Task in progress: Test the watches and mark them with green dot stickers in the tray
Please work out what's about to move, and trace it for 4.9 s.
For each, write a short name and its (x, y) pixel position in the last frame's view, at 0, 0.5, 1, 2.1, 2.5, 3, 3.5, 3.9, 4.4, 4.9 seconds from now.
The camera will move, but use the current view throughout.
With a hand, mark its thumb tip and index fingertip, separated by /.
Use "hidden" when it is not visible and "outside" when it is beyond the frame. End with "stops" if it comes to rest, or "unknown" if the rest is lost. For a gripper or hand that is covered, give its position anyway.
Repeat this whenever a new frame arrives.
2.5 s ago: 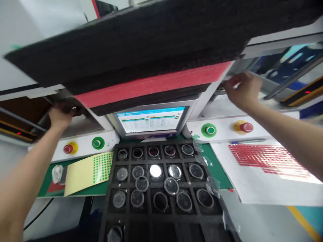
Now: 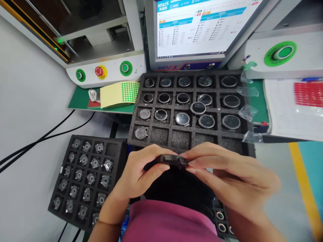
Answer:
round black smartwatch: (169, 161) (146, 136) (183, 142) (161, 138) (163, 135) stops
round black smartwatch: (198, 108) (198, 108) (198, 108) (198, 108) (198, 108) (198, 106) (200, 121) (206, 146) (204, 154) (209, 154)
clear protective film: (252, 138) (253, 141) (254, 145) hidden hidden hidden hidden hidden hidden hidden
small red tape tab: hidden hidden (315, 128) (254, 135) (288, 138) (303, 118) (266, 127) hidden hidden hidden
small red tape tab: hidden hidden hidden hidden hidden hidden (215, 125) (223, 131) (238, 144) (245, 147)
left hand: (169, 164)/(179, 160) (147, 138)/(148, 134) (187, 140)/(187, 146) (163, 137)/(162, 135) (162, 139)/(166, 138) (200, 116)/(201, 105) (207, 105)/(204, 117) (208, 149)/(216, 142) (206, 157)/(213, 151) (208, 155)/(213, 149)
right hand: (188, 167)/(189, 171) (248, 139)/(253, 143) (270, 142)/(310, 133) (225, 149)/(255, 140) (255, 149)/(294, 144) (280, 130)/(305, 123) (245, 138)/(271, 128) (220, 150)/(249, 143) (217, 159)/(244, 146) (223, 160)/(250, 150)

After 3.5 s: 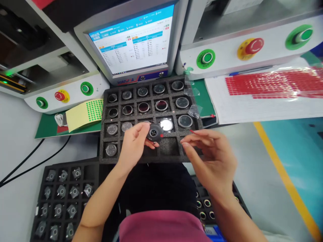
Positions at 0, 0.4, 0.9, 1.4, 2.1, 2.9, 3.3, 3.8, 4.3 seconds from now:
round black smartwatch: (154, 132) (152, 160) (148, 170) (153, 168) (152, 169) (133, 157) (138, 153) (145, 160) (140, 163)
clear protective film: (195, 111) (195, 111) (195, 111) (195, 111) (195, 111) (195, 111) (195, 112) (153, 159) (148, 160)
small red tape tab: (192, 132) hidden hidden hidden hidden hidden (209, 92) (169, 133) (162, 139)
small red tape tab: (161, 136) (163, 143) (166, 157) (172, 158) (175, 161) (195, 115) (201, 102) (162, 145) (156, 146)
left hand: (150, 121)/(155, 129) (150, 165)/(153, 157) (146, 174)/(151, 167) (149, 171)/(154, 163) (149, 174)/(154, 165) (133, 162)/(130, 150) (136, 151)/(136, 148) (135, 155)/(153, 153) (129, 163)/(148, 157)
right hand: (183, 143)/(193, 134) (163, 161)/(173, 155) (158, 172)/(165, 160) (163, 171)/(170, 162) (166, 173)/(170, 163) (175, 156)/(184, 152) (200, 106)/(210, 95) (158, 157)/(173, 135) (151, 161)/(164, 142)

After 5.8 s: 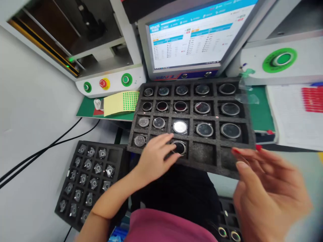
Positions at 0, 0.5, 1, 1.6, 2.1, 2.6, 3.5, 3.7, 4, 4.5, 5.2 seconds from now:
yellow sheet of green dot stickers: (121, 103) (119, 100) (181, 146) (194, 149) (162, 145) (161, 131) (158, 111) (148, 117) (145, 128) (143, 129) (150, 130)
small red tape tab: (258, 148) (245, 150) hidden hidden hidden hidden hidden (155, 170) (147, 170) (147, 170) (154, 177)
small red tape tab: (236, 151) (224, 158) (165, 158) (189, 177) hidden hidden hidden hidden hidden hidden (171, 186)
left hand: (176, 151)/(175, 147) (116, 108)/(117, 110) (150, 154)/(157, 159) (176, 184)/(169, 154) (155, 145)/(146, 119) (162, 138)/(163, 127) (174, 147)/(178, 126) (163, 139)/(160, 123) (154, 138)/(151, 126) (153, 140)/(149, 127) (164, 145)/(160, 130)
right hand: (233, 157)/(260, 152) (229, 164)/(243, 155) (187, 162)/(172, 159) (194, 159)/(189, 171) (203, 157)/(205, 158) (187, 159)/(197, 156) (167, 168)/(170, 153) (194, 174)/(196, 178) (179, 165)/(180, 167) (177, 163)/(179, 169) (171, 184)/(171, 191)

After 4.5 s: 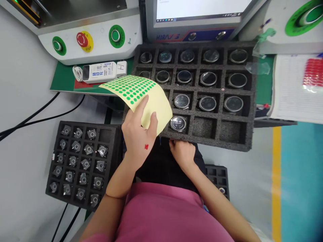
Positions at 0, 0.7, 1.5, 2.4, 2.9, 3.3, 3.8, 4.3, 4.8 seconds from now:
yellow sheet of green dot stickers: (142, 99) (152, 99) (153, 103) (197, 118) (203, 131) (200, 128) (189, 139) (108, 104) (76, 119)
small red tape tab: (146, 147) (156, 153) (161, 153) (132, 157) (154, 171) (155, 185) (152, 192) (82, 172) (69, 164)
small red tape tab: hidden (177, 160) hidden (126, 162) (146, 176) (145, 188) (142, 195) (80, 178) (69, 170)
green dot sticker: hidden hidden hidden hidden hidden hidden (193, 145) (147, 130) (130, 124)
left hand: (153, 113)/(149, 98) (168, 118)/(163, 101) (166, 119)/(162, 102) (169, 124)/(154, 103) (190, 135)/(195, 131) (187, 146)/(205, 136) (187, 153)/(198, 153) (95, 128)/(88, 127) (74, 130)/(72, 131)
right hand: (170, 140)/(172, 145) (176, 159)/(179, 165) (166, 187)/(148, 170) (220, 125)/(203, 126) (216, 138)/(225, 135) (205, 134)/(201, 133) (198, 146)/(200, 150) (174, 127)/(172, 130) (129, 123)/(131, 127)

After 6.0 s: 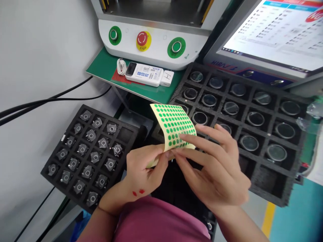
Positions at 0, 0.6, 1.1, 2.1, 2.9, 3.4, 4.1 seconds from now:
yellow sheet of green dot stickers: (174, 131) (136, 122) (140, 120) (224, 112) (221, 113) (221, 115) (211, 113)
small red tape tab: (142, 191) (110, 168) (116, 169) (219, 158) (285, 184) hidden hidden
small red tape tab: (135, 194) (109, 173) (113, 175) (287, 168) hidden hidden hidden
green dot sticker: (172, 152) (188, 141) (184, 141) hidden hidden hidden hidden
left hand: (168, 152)/(180, 148) (128, 127)/(126, 122) (133, 129)/(134, 124) (264, 123)/(267, 111) (250, 138)/(244, 134) (246, 137)/(238, 137) (240, 131)/(234, 120)
right hand: (176, 146)/(177, 151) (189, 137)/(188, 141) (187, 138)/(186, 142) (292, 168)/(298, 170) (290, 185)/(304, 198) (279, 181)/(284, 192) outside

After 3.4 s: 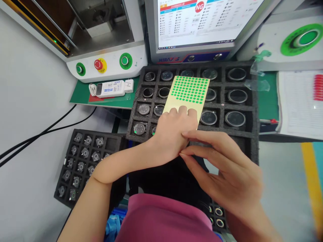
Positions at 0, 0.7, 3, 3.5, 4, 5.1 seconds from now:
round black smartwatch: (99, 15) hidden hidden hidden hidden (170, 161)
yellow sheet of green dot stickers: (186, 103) (181, 103) (180, 105) stops
left hand: (185, 119)/(186, 121) (180, 116)/(178, 108) unknown
right hand: (187, 150)/(183, 157) (239, 137)/(234, 140) unknown

